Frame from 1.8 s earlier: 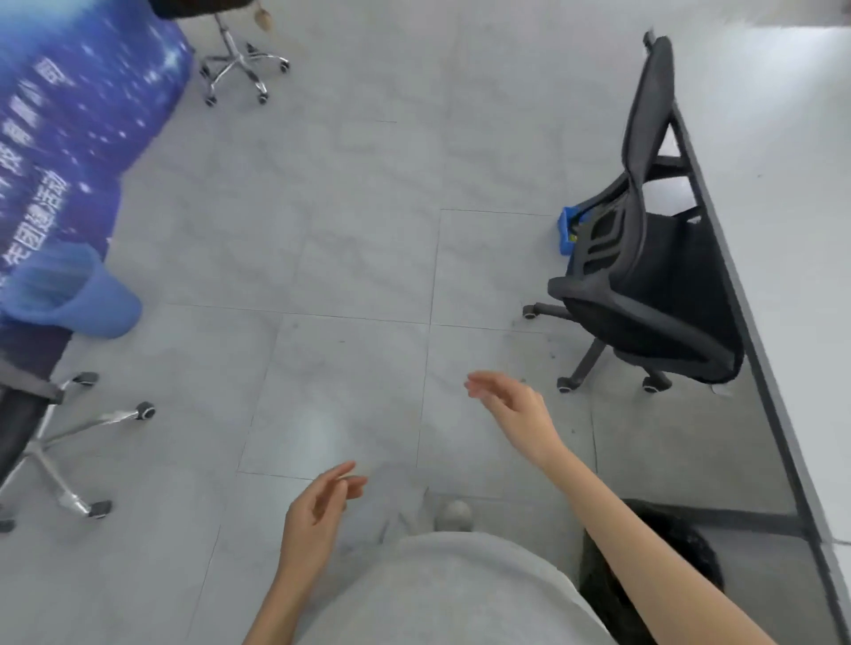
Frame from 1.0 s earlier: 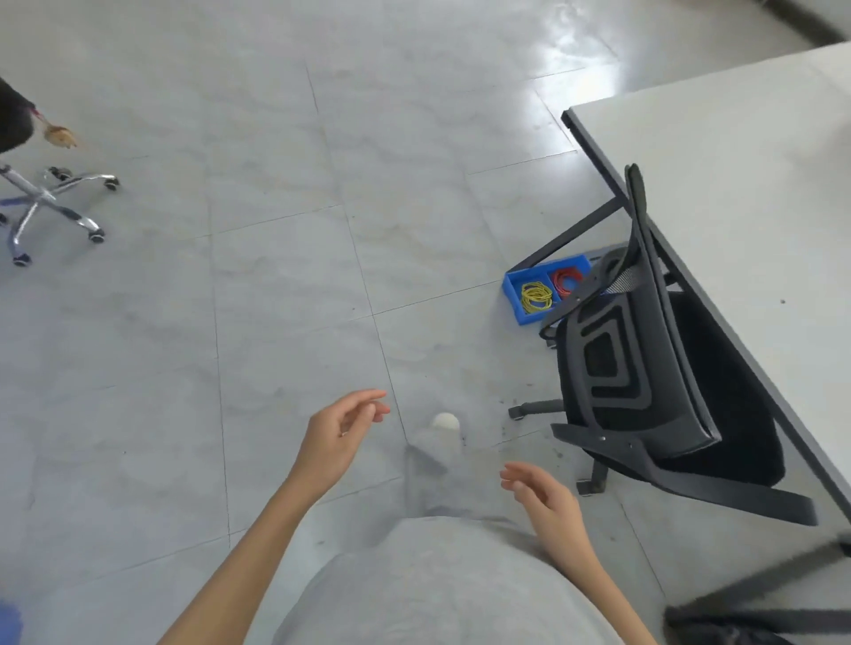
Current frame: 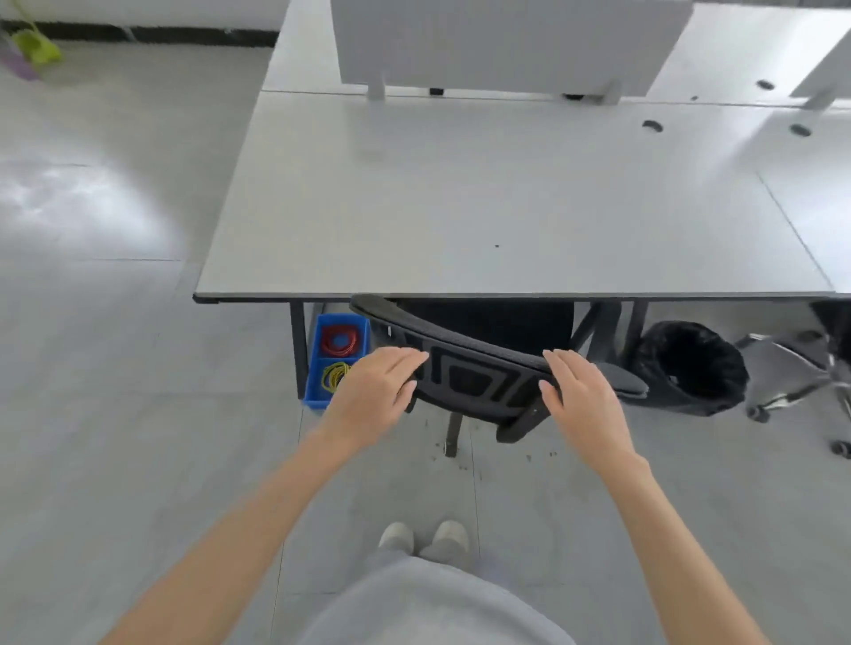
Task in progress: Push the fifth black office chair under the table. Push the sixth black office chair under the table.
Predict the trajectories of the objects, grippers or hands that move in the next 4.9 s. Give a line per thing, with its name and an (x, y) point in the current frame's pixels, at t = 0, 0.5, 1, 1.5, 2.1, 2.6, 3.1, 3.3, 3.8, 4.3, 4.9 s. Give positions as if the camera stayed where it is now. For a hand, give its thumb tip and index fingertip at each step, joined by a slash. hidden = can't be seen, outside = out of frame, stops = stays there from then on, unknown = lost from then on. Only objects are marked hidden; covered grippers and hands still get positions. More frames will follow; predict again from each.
black mesh office chair: (479, 362) (487, 371) (500, 370) (511, 366) (516, 384) (518, 386) (536, 387) (539, 372) (539, 372) hidden hidden
left hand: (412, 378)/(420, 355) (439, 360)/(443, 342) (505, 376)/(495, 357) (579, 386)/(563, 373) (543, 405)/(537, 385) (553, 412)/(543, 390) (564, 408)/(551, 386) (474, 491)/(478, 477) (274, 600)/(276, 574) outside/(4, 488) outside
right hand: (549, 385)/(550, 358) (563, 384)/(563, 372) (621, 378)/(624, 360) (683, 353)/(676, 336) (685, 400)/(678, 384) (690, 402)/(682, 385) (664, 401)/(646, 370) (558, 404)/(533, 388) (395, 485)/(376, 491) (54, 366)/(31, 374) (18, 205)/outside

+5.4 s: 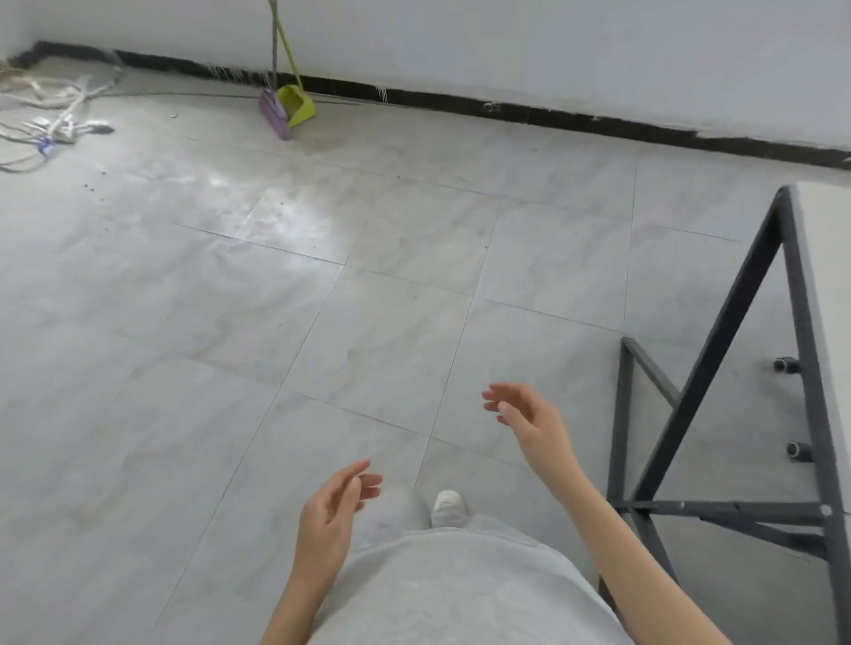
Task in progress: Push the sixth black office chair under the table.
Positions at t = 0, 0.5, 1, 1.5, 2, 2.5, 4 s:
left hand: (354, 481)/(373, 467) (449, 194)/(465, 187) (567, 82)/(582, 78) (653, 25)/(667, 21) outside outside outside
right hand: (502, 409)/(489, 392) (541, 244)/(534, 225) (635, 131)/(635, 114) (736, 36)/(737, 23) (821, 49)/(833, 35) outside outside

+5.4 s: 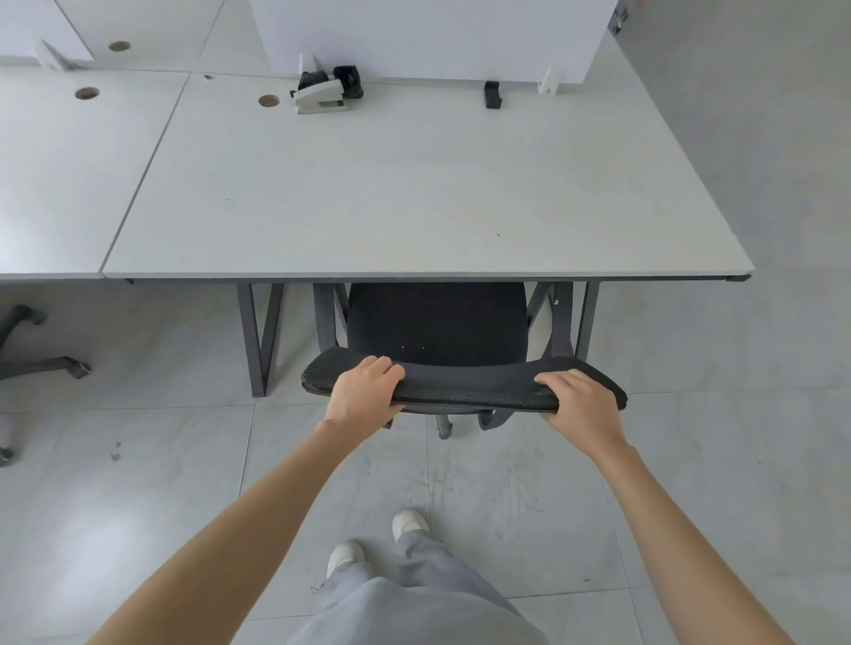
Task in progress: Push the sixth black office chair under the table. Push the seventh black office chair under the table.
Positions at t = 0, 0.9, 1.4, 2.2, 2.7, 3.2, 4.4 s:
black mesh office chair: (452, 366) (465, 363) (488, 339) stops
black mesh office chair: (27, 362) (27, 362) (27, 362) (27, 362) (27, 362) (27, 362) outside
left hand: (403, 395)/(400, 375) (425, 404)/(424, 389) (206, 518)/(215, 497) outside outside outside outside
right hand: (542, 415)/(541, 390) (580, 397)/(567, 384) (335, 447)/(318, 434) outside outside outside outside

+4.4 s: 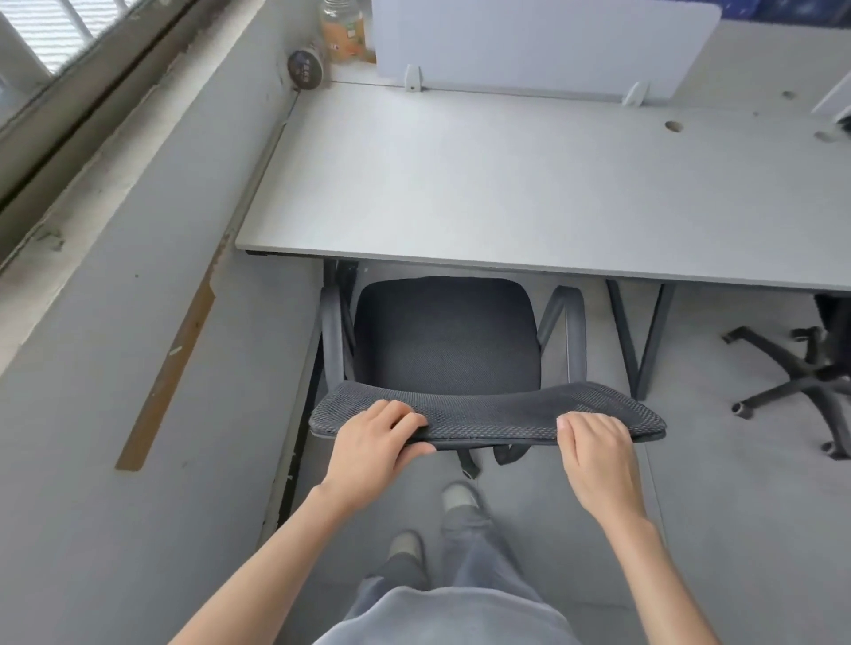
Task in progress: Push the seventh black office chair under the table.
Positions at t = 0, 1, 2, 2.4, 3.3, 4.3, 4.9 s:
black mesh office chair: (465, 392) (448, 352) (472, 363) (515, 370) (515, 374) (525, 328) (532, 327)
left hand: (435, 439)/(420, 422) (404, 356)/(404, 343) (398, 331)/(415, 330) (492, 382)/(499, 381) (497, 391)/(507, 373) (528, 285)/(530, 278) (575, 287)/(585, 271)
right hand: (569, 417)/(568, 445) (550, 368)/(533, 353) (551, 408)/(546, 404) (670, 397)/(644, 373) (676, 390)/(659, 366) (665, 310)/(658, 292) (668, 294)/(667, 278)

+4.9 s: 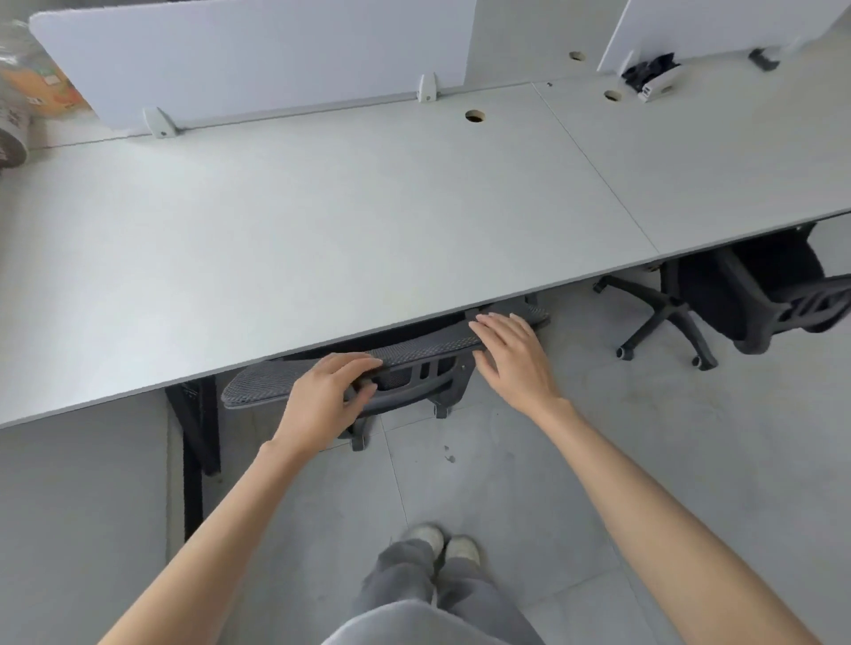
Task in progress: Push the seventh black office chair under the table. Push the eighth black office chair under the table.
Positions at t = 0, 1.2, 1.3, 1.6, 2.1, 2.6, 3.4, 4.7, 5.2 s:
black mesh office chair: (758, 290) (758, 290) (758, 290) (758, 290) (758, 290) (760, 295) (786, 286) (843, 279) outside
left hand: (369, 385)/(376, 362) outside outside outside outside outside outside outside outside
right hand: (479, 351)/(476, 329) outside outside outside outside outside outside outside outside

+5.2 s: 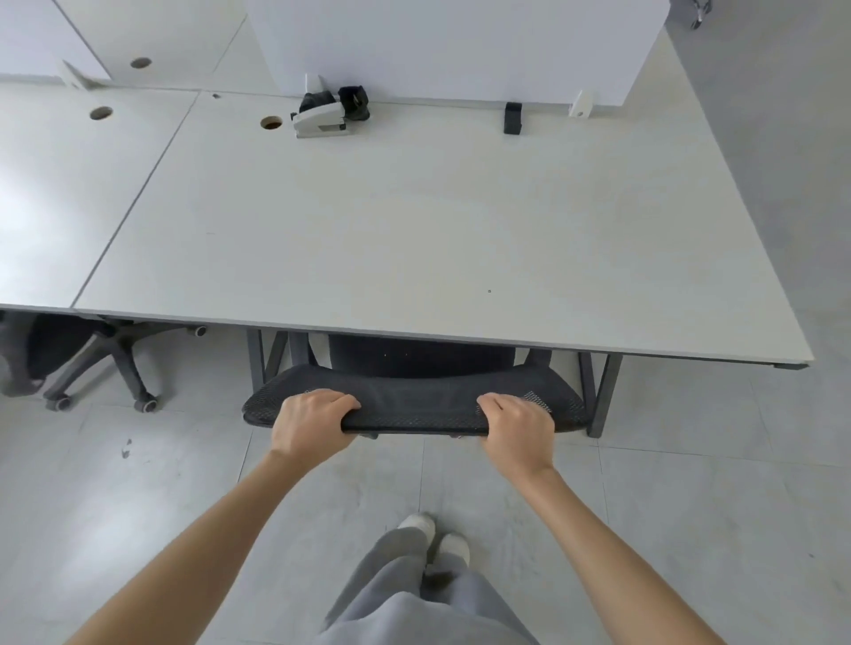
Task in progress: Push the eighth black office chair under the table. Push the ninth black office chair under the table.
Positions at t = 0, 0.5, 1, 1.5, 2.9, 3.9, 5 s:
black mesh office chair: (419, 392) (391, 369) (391, 366) (416, 371) hidden hidden hidden
left hand: (348, 423)/(350, 418) (316, 388)/(327, 375) (366, 389)/(371, 384) (559, 448)/(581, 449) outside outside outside
right hand: (499, 446)/(488, 425) (459, 422)/(455, 397) (459, 403)/(454, 385) (641, 577)/(646, 547) outside outside outside

